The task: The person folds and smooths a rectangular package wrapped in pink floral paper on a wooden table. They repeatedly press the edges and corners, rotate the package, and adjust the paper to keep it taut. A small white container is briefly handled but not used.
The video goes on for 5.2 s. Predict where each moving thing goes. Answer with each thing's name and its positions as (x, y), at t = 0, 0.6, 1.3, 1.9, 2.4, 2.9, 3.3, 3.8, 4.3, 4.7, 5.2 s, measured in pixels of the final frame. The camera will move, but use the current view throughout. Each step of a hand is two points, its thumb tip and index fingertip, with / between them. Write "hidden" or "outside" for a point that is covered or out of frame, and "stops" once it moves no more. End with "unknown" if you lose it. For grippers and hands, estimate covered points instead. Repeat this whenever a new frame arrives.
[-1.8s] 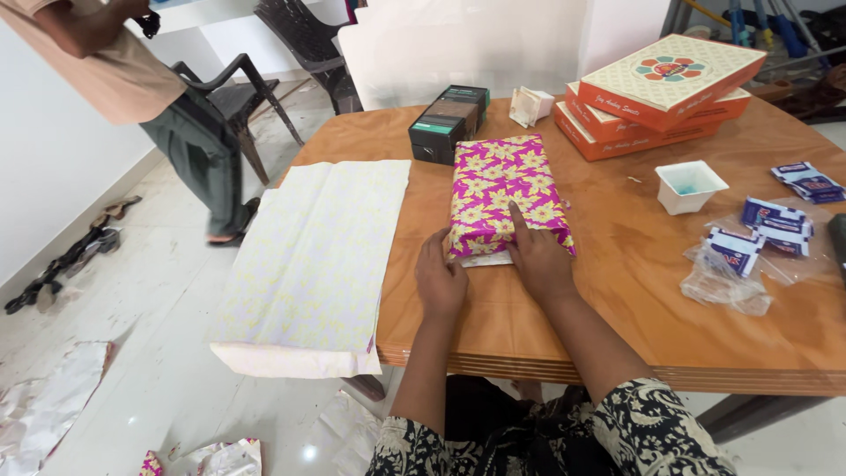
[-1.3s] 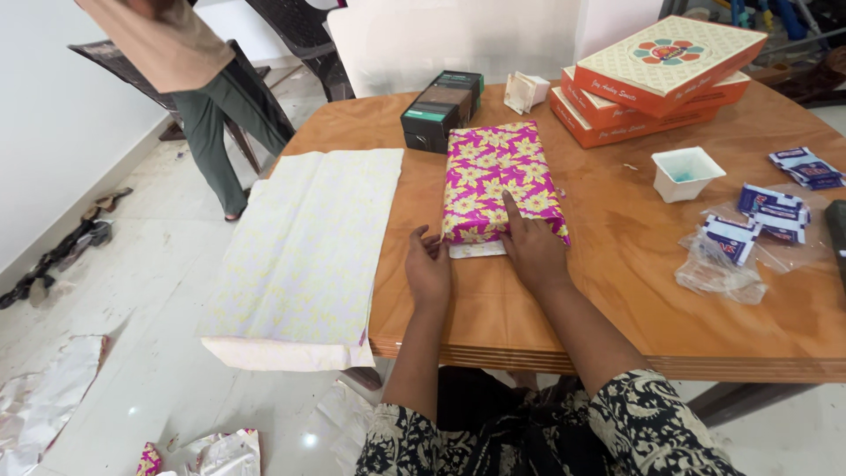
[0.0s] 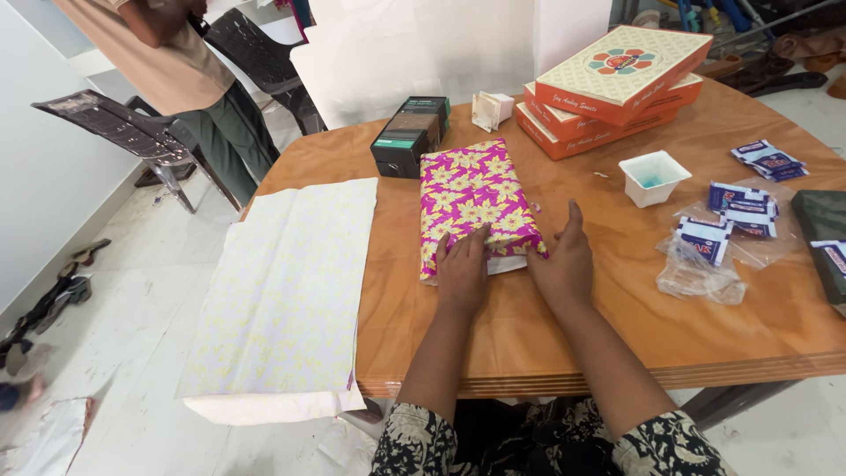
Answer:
right hand: (529, 247)/(577, 200) (539, 251)/(570, 208) (534, 252)/(553, 208) (538, 256)/(557, 208) (536, 258)/(553, 210) (529, 259)/(558, 213) (545, 249)/(568, 217) (533, 251)/(560, 213) (521, 255)/(504, 227) stops

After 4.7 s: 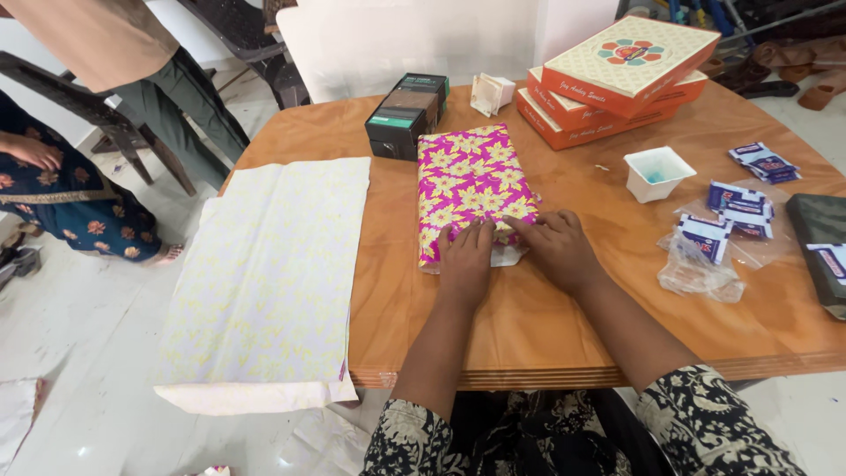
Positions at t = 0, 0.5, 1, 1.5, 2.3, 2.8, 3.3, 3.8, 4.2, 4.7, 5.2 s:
left hand: (483, 245)/(489, 221) (483, 247)/(488, 221) (484, 247)/(488, 222) (483, 246)/(488, 222) (483, 248)/(489, 221) (487, 249)/(493, 228) (529, 274)/(502, 240) (527, 261)/(519, 242) (523, 260)/(521, 249) (527, 263)/(520, 253) (523, 253)/(520, 239)
right hand: (523, 245)/(508, 217) (526, 244)/(510, 220) (520, 255)/(504, 232) (520, 262)/(505, 245) (524, 236)/(524, 203) (524, 238)/(535, 198) stops

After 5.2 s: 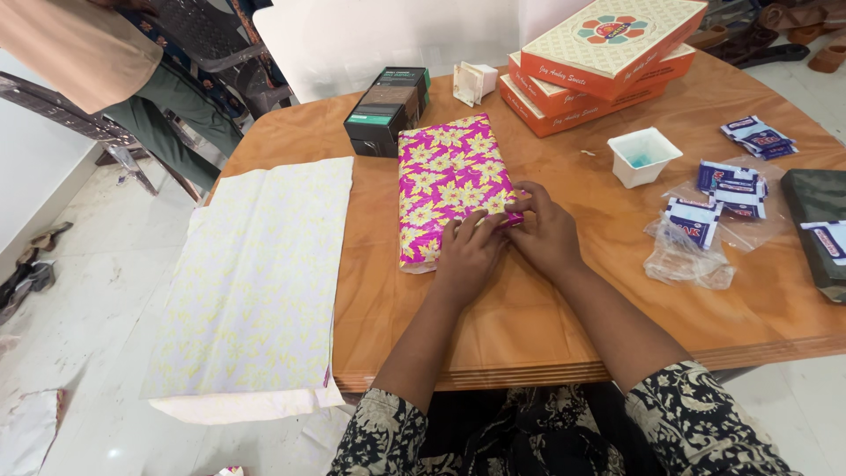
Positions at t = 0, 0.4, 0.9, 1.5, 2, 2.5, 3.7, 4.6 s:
right hand: (505, 229)/(518, 187) (507, 227)/(519, 186) (505, 228)/(514, 187) (504, 223)/(509, 189) (499, 223)/(508, 189) (497, 224)/(507, 189) (510, 226)/(508, 201) (509, 226)/(508, 205)

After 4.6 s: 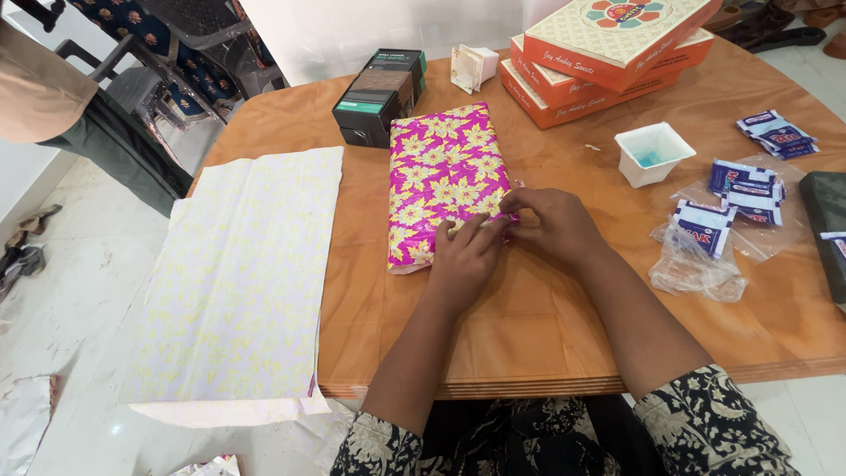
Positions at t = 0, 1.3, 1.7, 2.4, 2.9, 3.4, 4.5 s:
pink floral wrapped package: (448, 180) (447, 179) (452, 180) (464, 172) stops
left hand: (498, 245)/(497, 239) (490, 239)/(493, 224) (482, 235)/(472, 215) (474, 255)/(468, 217) (491, 252)/(492, 237) (494, 256)/(496, 238) (504, 258)/(506, 252)
right hand: (506, 229)/(506, 206) (498, 236)/(498, 206) (498, 230)/(504, 207) (529, 216)/(527, 187) (538, 213)/(536, 185) (537, 215)/(536, 185) (537, 219)/(536, 195)

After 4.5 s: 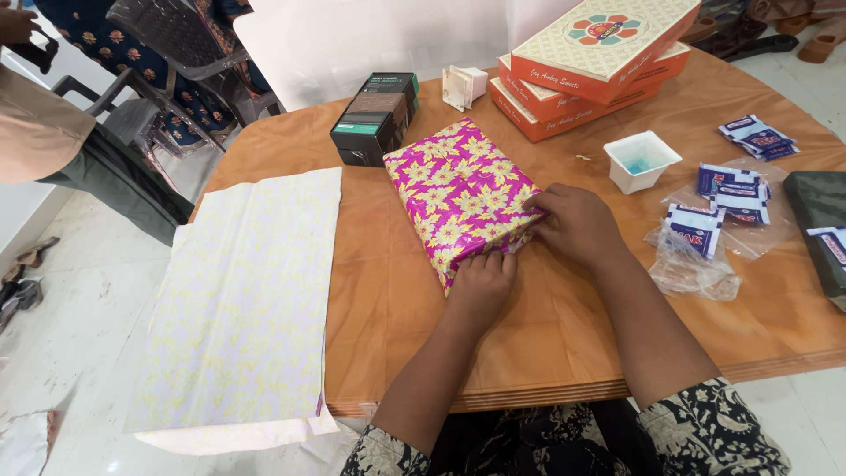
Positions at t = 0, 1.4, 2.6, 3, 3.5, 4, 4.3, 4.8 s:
left hand: (502, 269)/(504, 263) (478, 273)/(478, 265) (475, 265)/(481, 239) (480, 266)/(488, 235) (496, 247)/(495, 231) (492, 243)/(490, 228) stops
right hand: (533, 230)/(530, 207) (535, 223)/(529, 207) (538, 219)/(533, 208) (538, 225)/(528, 210) (538, 221)/(525, 206) (521, 236)/(509, 220) (522, 243)/(506, 224) (519, 243)/(505, 226)

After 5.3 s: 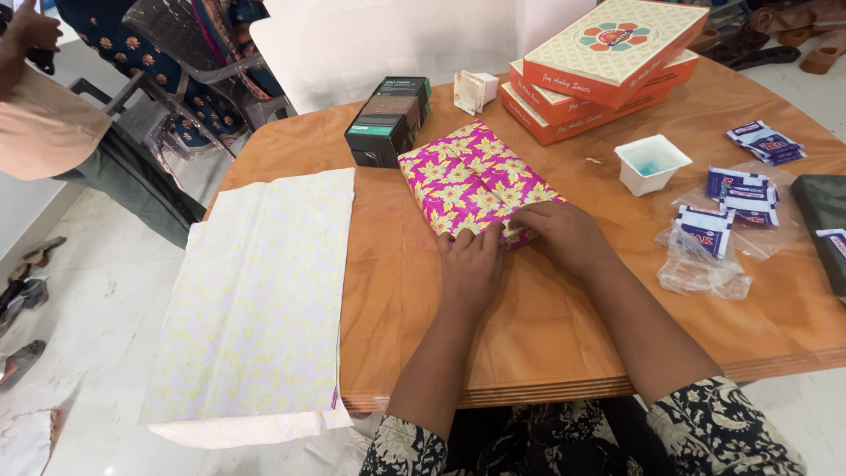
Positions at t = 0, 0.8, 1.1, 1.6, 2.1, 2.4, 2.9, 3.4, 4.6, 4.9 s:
left hand: (501, 245)/(496, 224) (499, 245)/(496, 223) (500, 244)/(496, 224) (494, 246)/(498, 224) (509, 242)/(512, 226) (521, 240)/(521, 219) (525, 232)/(522, 213) (527, 237)/(526, 214) (498, 275)/(498, 254) (505, 275)/(506, 253)
right hand: (528, 238)/(516, 224) (531, 243)/(515, 224) (534, 242)/(517, 223) (533, 239)/(514, 219) (540, 229)/(522, 210) (546, 238)/(528, 211) (542, 219)/(531, 203) stops

